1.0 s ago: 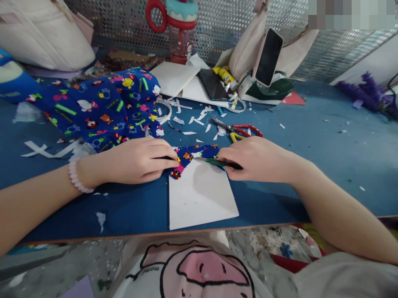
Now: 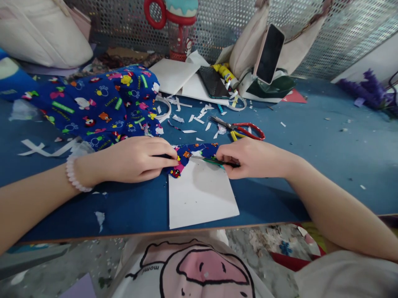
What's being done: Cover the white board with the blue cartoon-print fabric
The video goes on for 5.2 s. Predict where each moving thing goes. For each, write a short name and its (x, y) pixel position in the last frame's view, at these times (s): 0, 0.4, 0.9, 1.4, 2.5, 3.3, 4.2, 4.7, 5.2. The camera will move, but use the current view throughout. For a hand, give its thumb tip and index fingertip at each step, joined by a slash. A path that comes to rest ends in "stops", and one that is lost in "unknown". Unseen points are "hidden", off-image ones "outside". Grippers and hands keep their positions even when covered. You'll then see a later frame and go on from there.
green craft knife: (221, 163) (220, 165) (219, 166) (220, 168) (220, 169) (217, 171) (218, 172) (215, 174) (213, 174)
right hand: (227, 168)/(227, 168) (228, 168)/(226, 170) (225, 169)/(222, 168) (227, 170)/(226, 173) (226, 172)/(225, 173) (222, 174)/(219, 175) (223, 174)/(218, 176) (222, 178)/(218, 179) (221, 178)/(214, 178)

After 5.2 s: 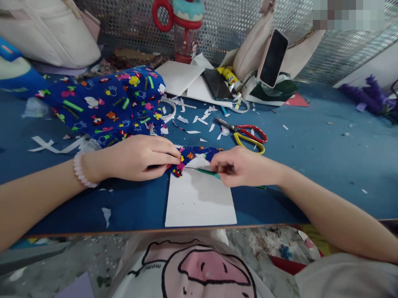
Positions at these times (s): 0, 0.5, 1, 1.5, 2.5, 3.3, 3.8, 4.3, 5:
green craft knife: (216, 174) (217, 177) (214, 177) (216, 180) (216, 183) (216, 185) (214, 185) (216, 185) (213, 186)
right hand: (224, 178)/(218, 177) (223, 180)/(216, 182) (220, 183)/(217, 182) (224, 183)/(219, 186) (221, 184)/(215, 186) (221, 186)/(214, 188) (219, 186)/(214, 189) (224, 187)/(221, 190) (217, 188)/(214, 191)

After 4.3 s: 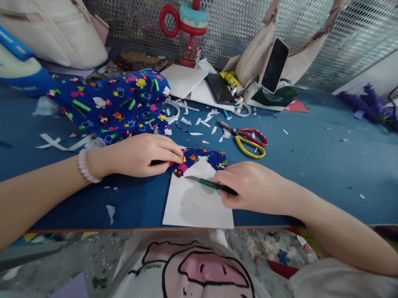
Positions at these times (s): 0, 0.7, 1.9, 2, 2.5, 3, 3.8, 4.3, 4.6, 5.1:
white board: (198, 192) (198, 192) (196, 193) (196, 193) (198, 191) (199, 181) (195, 180) (195, 188) (191, 189) (178, 193)
small blue cartoon-print fabric piece: (195, 156) (195, 157) (195, 156) (195, 157) (198, 157) (197, 153) (198, 152) (197, 155) (202, 157) (201, 162)
green craft knife: (218, 186) (215, 187) (211, 182) (212, 182) (219, 186) (223, 182) (222, 181) (222, 179) (234, 161) (258, 177)
left hand: (171, 161)/(181, 165) (171, 161)/(182, 166) (168, 156)/(186, 151) (168, 157)/(185, 150) (174, 174)/(170, 169) (176, 160)/(179, 170) (181, 163)/(184, 165) (178, 162)/(179, 169) (174, 161)/(178, 168) (171, 158)/(175, 164)
right hand: (226, 188)/(222, 191) (218, 189)/(216, 192) (215, 187)/(213, 187) (215, 186)/(214, 185) (224, 182)/(217, 188) (227, 172)/(221, 182) (225, 177)/(221, 179) (228, 177)/(223, 179) (237, 158)/(233, 163) (245, 146)/(247, 147)

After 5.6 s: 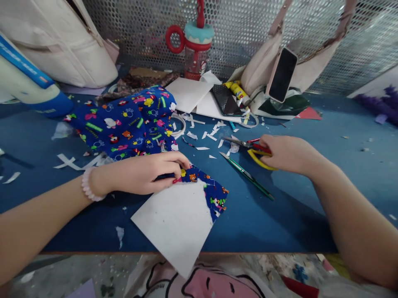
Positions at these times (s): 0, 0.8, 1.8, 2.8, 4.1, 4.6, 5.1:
small blue cartoon-print fabric piece: (205, 181) (207, 182) (211, 185) (213, 189) (215, 195) stops
scissors with red and yellow handles: (252, 149) (239, 169) (234, 173) (228, 174) (222, 176) stops
left hand: (176, 177)/(179, 182) (183, 178)/(186, 180) (183, 177)/(185, 180) (183, 176)/(184, 179) (191, 174)/(191, 180) (193, 175)/(191, 180) (191, 171)/(192, 180)
right hand: (264, 155)/(265, 151) (244, 170)/(242, 165) (240, 174)/(238, 171) (233, 173)/(235, 172) (229, 179)/(228, 174) (230, 181)/(227, 174) (228, 182)/(227, 177)

